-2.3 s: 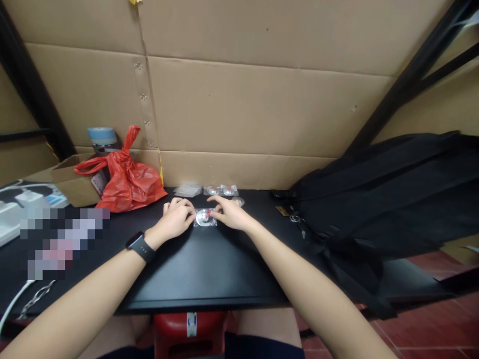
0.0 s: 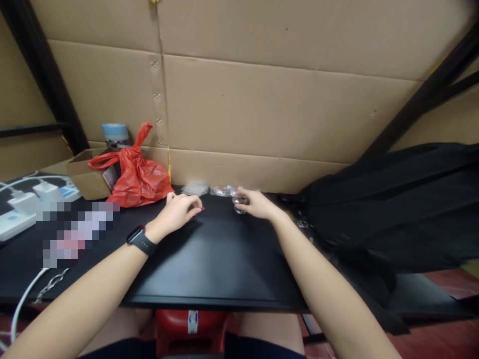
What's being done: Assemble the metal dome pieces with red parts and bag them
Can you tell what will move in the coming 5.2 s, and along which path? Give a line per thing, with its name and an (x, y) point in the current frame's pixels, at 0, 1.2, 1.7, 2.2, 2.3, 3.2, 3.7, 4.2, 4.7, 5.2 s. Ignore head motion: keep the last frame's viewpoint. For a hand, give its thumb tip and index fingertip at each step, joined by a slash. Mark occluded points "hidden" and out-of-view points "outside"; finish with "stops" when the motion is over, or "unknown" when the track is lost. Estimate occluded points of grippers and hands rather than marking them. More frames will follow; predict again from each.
shiny metal dome: (239, 201) (209, 200) (219, 226) stops
small red peg: (201, 209) (206, 201) (222, 220) stops
shiny metal dome: hidden (242, 207) (242, 205) (241, 204) (241, 202) (206, 199) (204, 200) (204, 200) (206, 201) (202, 208)
left hand: (200, 208)/(200, 209) (205, 201)/(205, 203) (194, 215)/(194, 217) (201, 206)/(202, 208) (201, 206)/(204, 207) (205, 203)/(203, 196) (204, 204)/(203, 198) (203, 203)/(202, 202) (205, 204)/(202, 202) (208, 213)/(210, 208)
right hand: (237, 208)/(232, 199) (210, 201)/(207, 208) (221, 213)/(223, 218) (238, 210)/(238, 205) (238, 209)/(238, 205) (204, 213)/(208, 197) (204, 213)/(212, 198) (207, 208)/(210, 203) (208, 204)/(209, 207) (212, 203)/(212, 208)

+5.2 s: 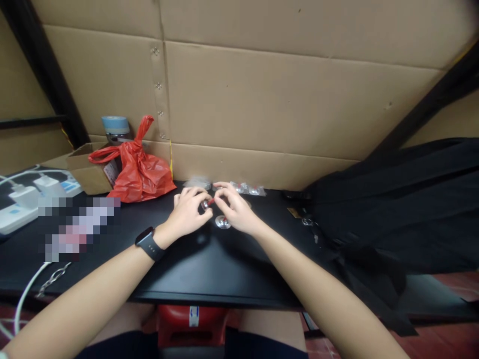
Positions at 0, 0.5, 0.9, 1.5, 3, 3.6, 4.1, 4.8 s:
shiny metal dome: (222, 222) (222, 221) (214, 202) (214, 196) (226, 198) stops
small red peg: (225, 219) (226, 219) (218, 202) (218, 196) (229, 199) stops
shiny metal dome: (205, 204) (209, 209) (210, 201) (211, 196) (222, 197) stops
small red peg: (210, 201) (206, 208) (205, 199) (205, 196) (217, 193) stops
left hand: (211, 209)/(212, 204) (208, 207)/(211, 208) (208, 199)/(208, 201) (209, 194)/(209, 196) (195, 201)/(196, 198) (196, 196)/(196, 191) (197, 195)/(197, 190) (200, 195)/(199, 189)
right hand: (215, 200)/(214, 204) (227, 220)/(227, 221) (214, 202)/(217, 204) (215, 197)/(218, 199) (220, 206)/(215, 192) stops

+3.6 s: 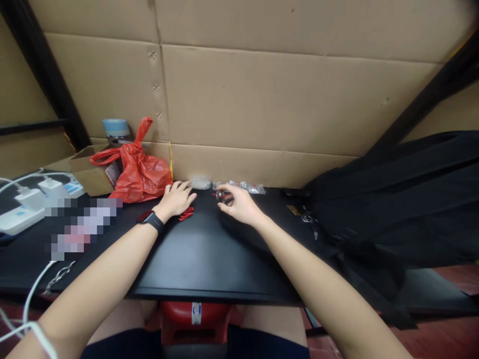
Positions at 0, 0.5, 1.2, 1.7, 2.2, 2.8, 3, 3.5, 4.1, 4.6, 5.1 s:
shiny metal dome: (224, 196) (222, 197) (221, 196) (222, 193) (236, 191) (233, 208) (232, 210) (231, 208) (219, 207) (214, 202) (217, 208)
small red peg: (228, 197) (226, 199) (225, 198) (227, 195) (229, 200) (232, 207) (233, 209) (228, 207) (223, 204) stops
shiny metal dome: (221, 195) (219, 196) (218, 195) (220, 193) (233, 190) (230, 209) (229, 212) (229, 210) (217, 208) (213, 203) (215, 209)
small clear plastic bag: hidden hidden hidden (200, 182) (218, 202) (217, 203) (215, 204) (214, 203) (211, 202) (212, 205) (215, 210)
left hand: (195, 195)/(196, 191) (197, 195)/(197, 189) (200, 195)/(199, 188) (200, 193)/(199, 187) (210, 208)/(213, 207) (215, 221)/(221, 215) (217, 221)/(221, 215) (214, 223)/(221, 218) (215, 226)/(221, 220) (212, 224)/(217, 221) (211, 228)/(214, 206)
right hand: (220, 205)/(215, 192) (219, 206)/(215, 192) (219, 206)/(215, 192) (220, 203)/(217, 190) (232, 200)/(227, 188) (235, 218)/(231, 214) (234, 223)/(232, 220) (230, 220)/(230, 216) (223, 212)/(219, 205) (217, 208)/(218, 207) (225, 219)/(212, 207)

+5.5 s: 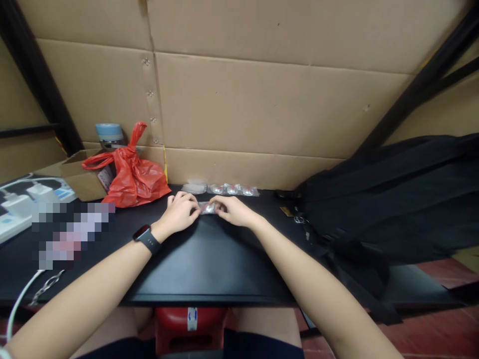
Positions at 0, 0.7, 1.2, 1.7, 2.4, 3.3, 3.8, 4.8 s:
shiny metal dome: (209, 207) (206, 209) (206, 209) (205, 206) (217, 194) hidden hidden hidden
small red peg: (213, 206) hidden hidden (209, 204) (222, 191) hidden hidden hidden
shiny metal dome: (207, 208) (204, 210) (204, 209) (204, 207) (215, 195) hidden hidden hidden
small clear plastic bag: (208, 207) (205, 209) (205, 209) (204, 207) (216, 195) (241, 189) stops
left hand: (199, 211)/(199, 214) (198, 207)/(199, 207) (197, 206)/(198, 208) (196, 207)/(197, 210) (197, 208)/(199, 207) (184, 203)/(187, 204) (183, 198)/(182, 201) (173, 216)/(172, 216)
right hand: (219, 213)/(209, 207) (208, 217)/(202, 208) (211, 217)/(205, 201) (211, 208)/(211, 195) (222, 197)/(224, 188) (240, 202)/(241, 200) (235, 211)/(234, 204) (235, 207)/(233, 198)

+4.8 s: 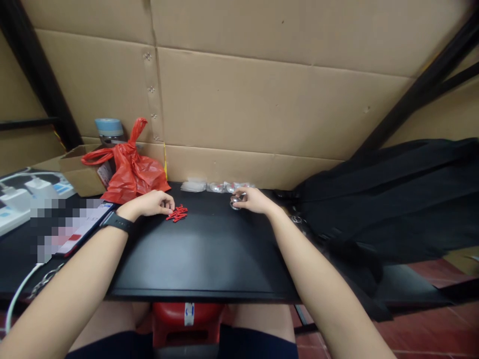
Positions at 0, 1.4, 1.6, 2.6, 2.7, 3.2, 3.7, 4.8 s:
shiny metal dome: (239, 198) (203, 196) (205, 198) (213, 216) stops
small red peg: (171, 210) (199, 198) (203, 200) (214, 210) stops
shiny metal dome: hidden hidden (237, 203) (236, 203) (237, 201) (221, 192) (200, 199) (203, 211)
small red peg: hidden hidden hidden hidden (188, 209) (196, 199) (196, 199) (202, 205)
left hand: (172, 213)/(171, 213) (201, 198)/(202, 200) (203, 199)/(202, 203) (186, 212)/(182, 217) (188, 208)/(185, 213) (196, 198)/(196, 200) (200, 200)/(199, 202) (204, 208)/(202, 210)
right hand: (234, 206)/(232, 197) (200, 203)/(205, 198) (206, 195)/(205, 204) (235, 207)/(233, 199) (235, 208)/(233, 198) (219, 202)/(217, 190) (200, 210)/(201, 196) (208, 201)/(209, 207)

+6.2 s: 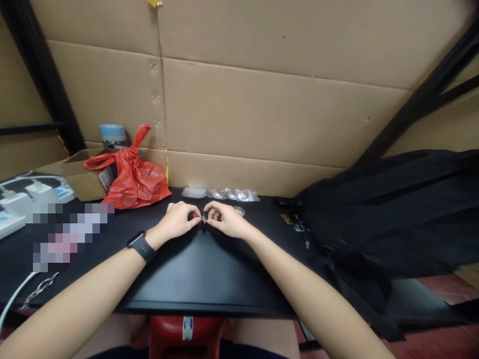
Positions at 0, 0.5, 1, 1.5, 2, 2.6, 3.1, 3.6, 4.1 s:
shiny metal dome: (205, 218) (205, 218) (206, 216) (219, 206) (227, 202) (231, 200) (231, 201) (230, 213) (225, 220)
small red peg: (209, 217) (211, 219) (213, 216) (223, 207) (230, 202) hidden hidden (231, 212) (227, 218)
shiny metal dome: (203, 218) (202, 218) (203, 216) (216, 205) (224, 202) (228, 201) (228, 202) (227, 216) (223, 222)
small red peg: (200, 218) (199, 218) (200, 216) (213, 207) hidden hidden hidden hidden hidden
small clear plastic bag: hidden hidden hidden hidden hidden (205, 203) (222, 225) (213, 213) (211, 213)
left hand: (200, 220)/(200, 221) (200, 219)/(199, 221) (202, 220)/(203, 222) (195, 207)/(192, 201) (193, 204)/(192, 200) (198, 208)/(201, 208) (208, 231)/(207, 235) (213, 235)/(217, 226) (209, 239)/(217, 232)
right hand: (209, 222)/(204, 214) (204, 234)/(200, 213) (203, 229)/(201, 213) (214, 216)/(212, 200) (225, 212)/(227, 206) (228, 210)/(229, 204) (230, 210)/(230, 205) (226, 226)/(227, 218) (222, 235)/(224, 228)

